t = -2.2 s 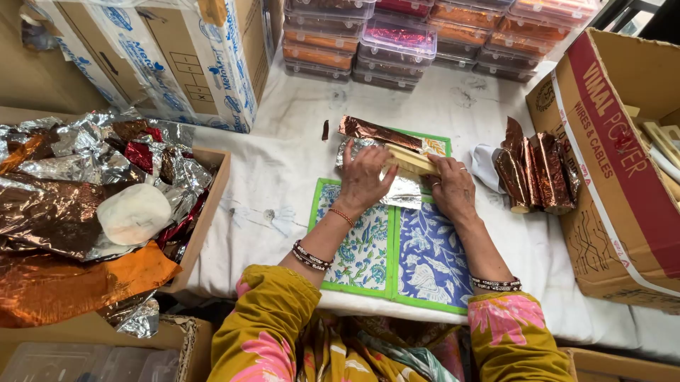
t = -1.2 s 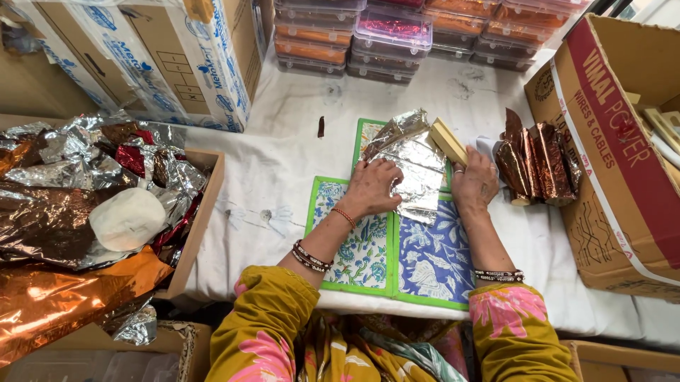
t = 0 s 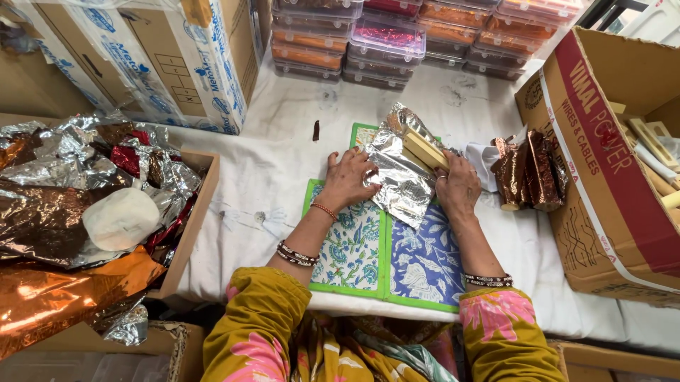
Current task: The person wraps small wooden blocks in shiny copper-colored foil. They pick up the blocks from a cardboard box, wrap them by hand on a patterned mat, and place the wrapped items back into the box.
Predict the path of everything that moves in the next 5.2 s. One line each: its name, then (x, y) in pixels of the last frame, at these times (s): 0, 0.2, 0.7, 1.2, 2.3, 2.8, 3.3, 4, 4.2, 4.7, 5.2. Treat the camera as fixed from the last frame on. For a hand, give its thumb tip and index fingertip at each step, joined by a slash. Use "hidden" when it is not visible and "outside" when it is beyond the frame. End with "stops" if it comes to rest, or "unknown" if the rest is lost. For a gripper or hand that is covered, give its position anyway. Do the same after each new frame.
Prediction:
copper foil sheet: (402, 168) (399, 164) (408, 158) (407, 148) (403, 144) (401, 140) (399, 155) stops
pale wooden block: (424, 149) (421, 141) (407, 155) (387, 168) (393, 169) hidden hidden hidden hidden hidden hidden
left hand: (378, 190)/(375, 175) (378, 175)/(361, 159) (367, 178)/(377, 174) (361, 167)/(359, 151) (375, 172)/(374, 165) (379, 165)/(372, 162) (375, 162)/(372, 155) (389, 183)/(391, 162) (388, 182)/(390, 161) (387, 179)/(388, 162) (385, 174)/(385, 165)
right hand: (440, 173)/(445, 153) (435, 165)/(443, 144) (433, 177)/(435, 158) (410, 182)/(409, 164) (407, 177)/(408, 160) (410, 178)/(408, 163) (420, 170)/(419, 166) (422, 169)/(423, 169) (431, 167)/(428, 165) (453, 161)/(448, 159) (418, 182)/(415, 163)

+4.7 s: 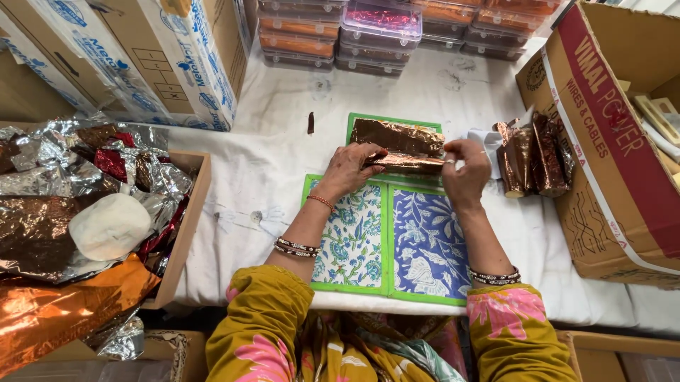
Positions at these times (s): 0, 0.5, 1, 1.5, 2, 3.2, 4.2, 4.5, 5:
left hand: (384, 171)/(384, 154) (381, 166)/(381, 156) (380, 155)/(371, 132) (378, 171)/(376, 155) (377, 164)/(372, 153) (375, 171)/(376, 152) (373, 168)/(371, 150) (372, 162)/(370, 151) (370, 150)/(366, 149)
right hand: (452, 150)/(446, 148) (416, 173)/(412, 153) (414, 171)/(407, 151) (414, 169)/(407, 152) (417, 162)/(411, 152) (412, 173)/(419, 156) (414, 161)/(426, 148) (419, 165)/(417, 155) (419, 160)/(418, 158)

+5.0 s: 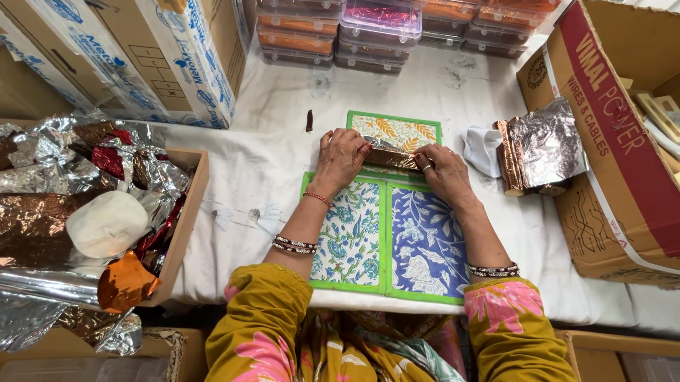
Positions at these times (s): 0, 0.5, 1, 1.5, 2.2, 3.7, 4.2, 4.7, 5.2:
left hand: (368, 147)/(365, 146) (380, 173)/(374, 131) (370, 168)/(372, 151) (368, 157)/(367, 152) (370, 164)/(373, 147) (373, 155)/(371, 150) (372, 169)/(372, 144) (373, 156)/(372, 149) (369, 165)/(372, 149)
right hand: (418, 156)/(417, 155) (418, 154)/(418, 156) (416, 158)/(418, 150) (415, 163)/(414, 153) (418, 156)/(413, 150) (417, 156)/(418, 157) (412, 169)/(416, 153) (416, 160)/(414, 155) (414, 172)/(410, 152)

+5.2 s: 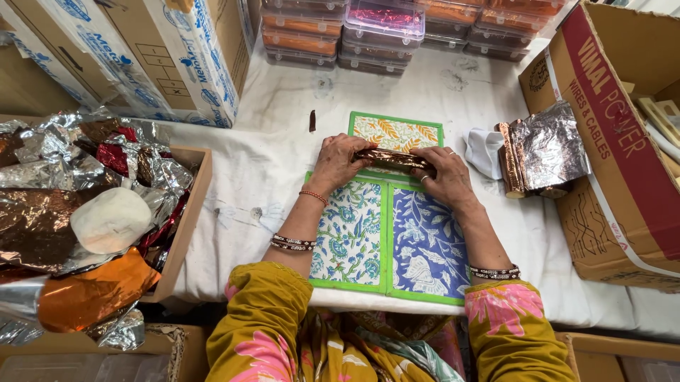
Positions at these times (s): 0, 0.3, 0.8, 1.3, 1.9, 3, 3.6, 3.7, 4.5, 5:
copper foil sheet: (391, 159) (390, 158) (391, 146) (393, 148) (388, 150) (388, 149) (380, 144) stops
left hand: (371, 164)/(374, 149) (371, 157)/(373, 149) (381, 158)/(351, 103) (381, 147)/(380, 142) (372, 142)/(372, 134) (357, 129)/(357, 132) (391, 156)/(390, 141) (389, 156)/(389, 143) (389, 164)/(390, 150) (385, 152)/(384, 145)
right hand: (416, 172)/(412, 152) (418, 167)/(411, 150) (420, 161)/(416, 144) (420, 161)/(413, 147) (415, 163)/(410, 145) (410, 167)/(410, 145) (407, 166)/(411, 142) (406, 167)/(410, 142) (409, 167)/(407, 150) (397, 178)/(400, 146)

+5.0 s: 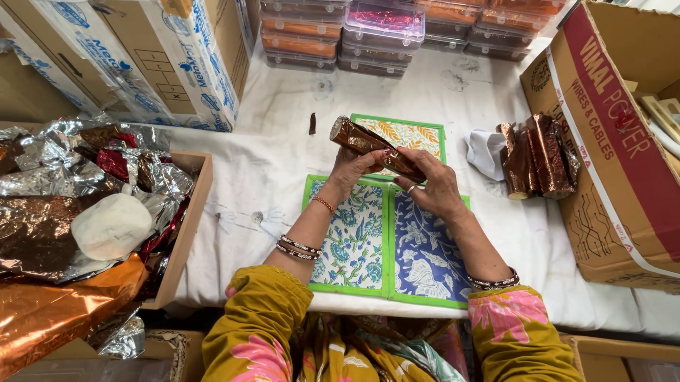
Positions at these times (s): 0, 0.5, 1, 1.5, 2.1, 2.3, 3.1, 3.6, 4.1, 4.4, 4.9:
copper foil sheet: (376, 149) (377, 148) (397, 134) (516, 98) (535, 122) (519, 129) (534, 136) (530, 143) stops
left hand: (383, 153)/(383, 146) (369, 141)/(369, 133) (362, 134)/(347, 114) (367, 136)/(359, 120) (369, 138)/(362, 122) (370, 138)/(365, 123) (371, 139)/(368, 126) (370, 138)/(368, 126) (388, 156)/(386, 142) (395, 169)/(390, 154) (403, 189)/(399, 168)
right hand: (395, 180)/(399, 147) (400, 174)/(400, 145) (422, 160)/(425, 134) (520, 139)/(543, 117) (530, 152)/(554, 140) (516, 159)/(539, 149) (528, 163)/(545, 158) (541, 142)/(546, 140) (413, 174)/(422, 153) (415, 174)/(423, 156) (418, 173)/(424, 157)

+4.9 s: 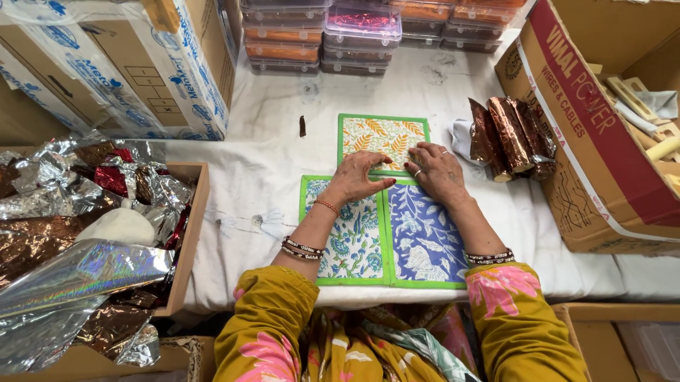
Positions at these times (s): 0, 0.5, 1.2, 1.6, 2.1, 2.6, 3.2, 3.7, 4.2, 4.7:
pale slotted wooden block: hidden hidden hidden hidden hidden hidden hidden hidden (557, 69) (567, 56)
left hand: (394, 183)/(388, 163) (387, 180)/(386, 163) (387, 177)/(386, 162) (388, 176)/(388, 161) (391, 170)/(392, 153) (390, 161)/(382, 144) (389, 155)/(379, 140) (394, 151)/(383, 136) stops
right hand: (407, 167)/(411, 152) (478, 205)/(484, 179) (619, 201)/(613, 192) (603, 183)/(602, 185) (646, 158)/(638, 137) (640, 92)/(648, 75) (559, 94)/(574, 104) (535, 92)/(556, 71) (544, 86)/(552, 98) (556, 65)/(558, 62)

